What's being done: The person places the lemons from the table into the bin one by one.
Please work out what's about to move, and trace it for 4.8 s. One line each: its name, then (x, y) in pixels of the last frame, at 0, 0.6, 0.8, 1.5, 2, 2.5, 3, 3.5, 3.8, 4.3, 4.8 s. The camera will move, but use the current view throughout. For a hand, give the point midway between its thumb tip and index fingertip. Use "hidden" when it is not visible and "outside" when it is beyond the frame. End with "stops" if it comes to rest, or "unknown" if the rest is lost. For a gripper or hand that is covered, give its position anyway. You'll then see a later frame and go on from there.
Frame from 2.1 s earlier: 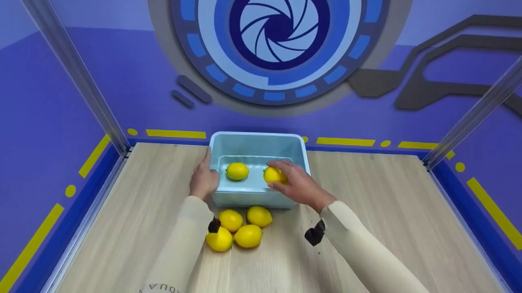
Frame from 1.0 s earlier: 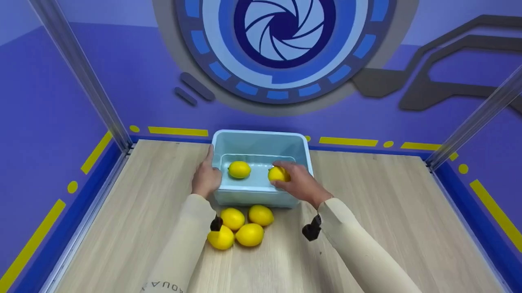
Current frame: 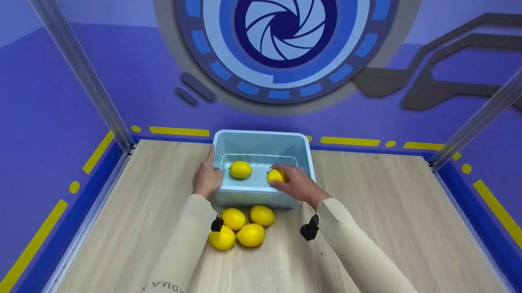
yellow lemon: (277, 177) (272, 180) (268, 180) (253, 179) (246, 180) (243, 181) (241, 183) stops
right hand: (272, 178) (269, 179) (264, 180) (251, 178) (245, 178) (242, 179) (239, 181) (239, 183) (240, 180) (245, 182) (244, 191)

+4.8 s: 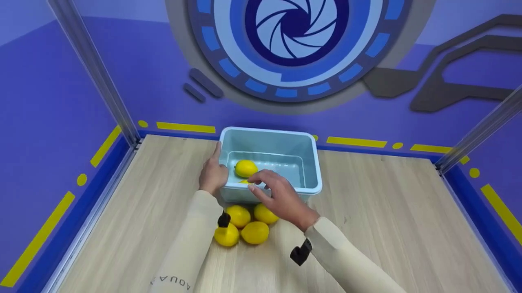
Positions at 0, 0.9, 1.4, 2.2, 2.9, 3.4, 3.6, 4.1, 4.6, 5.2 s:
yellow lemon: (227, 234) (227, 234) (227, 234) (225, 235) (224, 238) (225, 241) (227, 241) (230, 240) (232, 238) (238, 227)
right hand: (251, 188) (241, 225) (230, 234) (226, 236) (225, 242) (225, 245) (225, 244) (229, 243) (231, 239) (236, 227)

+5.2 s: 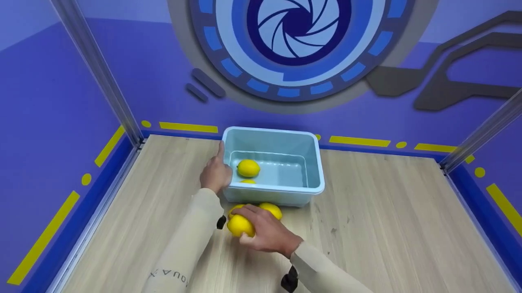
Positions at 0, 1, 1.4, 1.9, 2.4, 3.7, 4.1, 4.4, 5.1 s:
yellow lemon: (241, 226) (249, 207) (252, 201) (257, 194) (262, 184) (272, 174) stops
right hand: (238, 227) (248, 207) (250, 201) (254, 193) (259, 184) (269, 176) stops

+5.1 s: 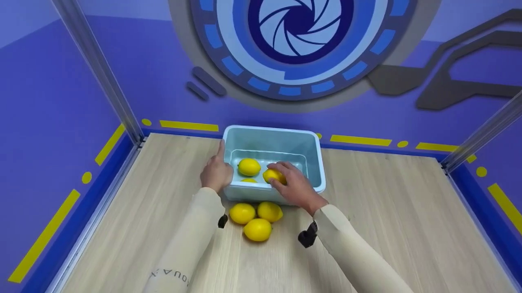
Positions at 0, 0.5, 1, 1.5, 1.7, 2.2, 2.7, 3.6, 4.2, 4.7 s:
right hand: (270, 176) (267, 179) (265, 188) (270, 190) (270, 192) (269, 193) (269, 192) (262, 197) (257, 203) (255, 213)

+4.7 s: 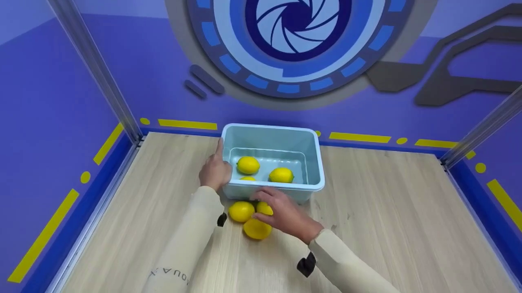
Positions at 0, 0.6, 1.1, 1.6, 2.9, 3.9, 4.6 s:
yellow lemon: (257, 228) (257, 228) (257, 228) (255, 231) (255, 237) (255, 226) (259, 213)
right hand: (254, 212) (256, 220) (256, 226) (256, 232) (254, 240) (251, 225) (254, 211)

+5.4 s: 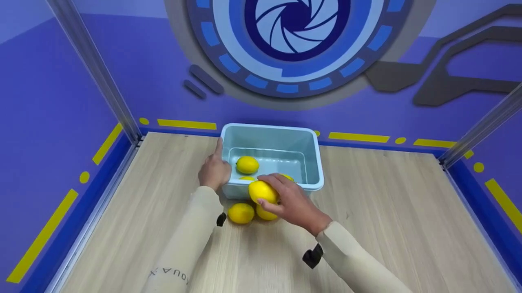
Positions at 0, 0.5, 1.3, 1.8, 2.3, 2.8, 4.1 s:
yellow lemon: (263, 193) (270, 178) (276, 172) (279, 170) (279, 170) (279, 170) (276, 179)
right hand: (260, 193) (267, 179) (275, 174) (275, 174) (274, 173) (273, 173) (270, 183)

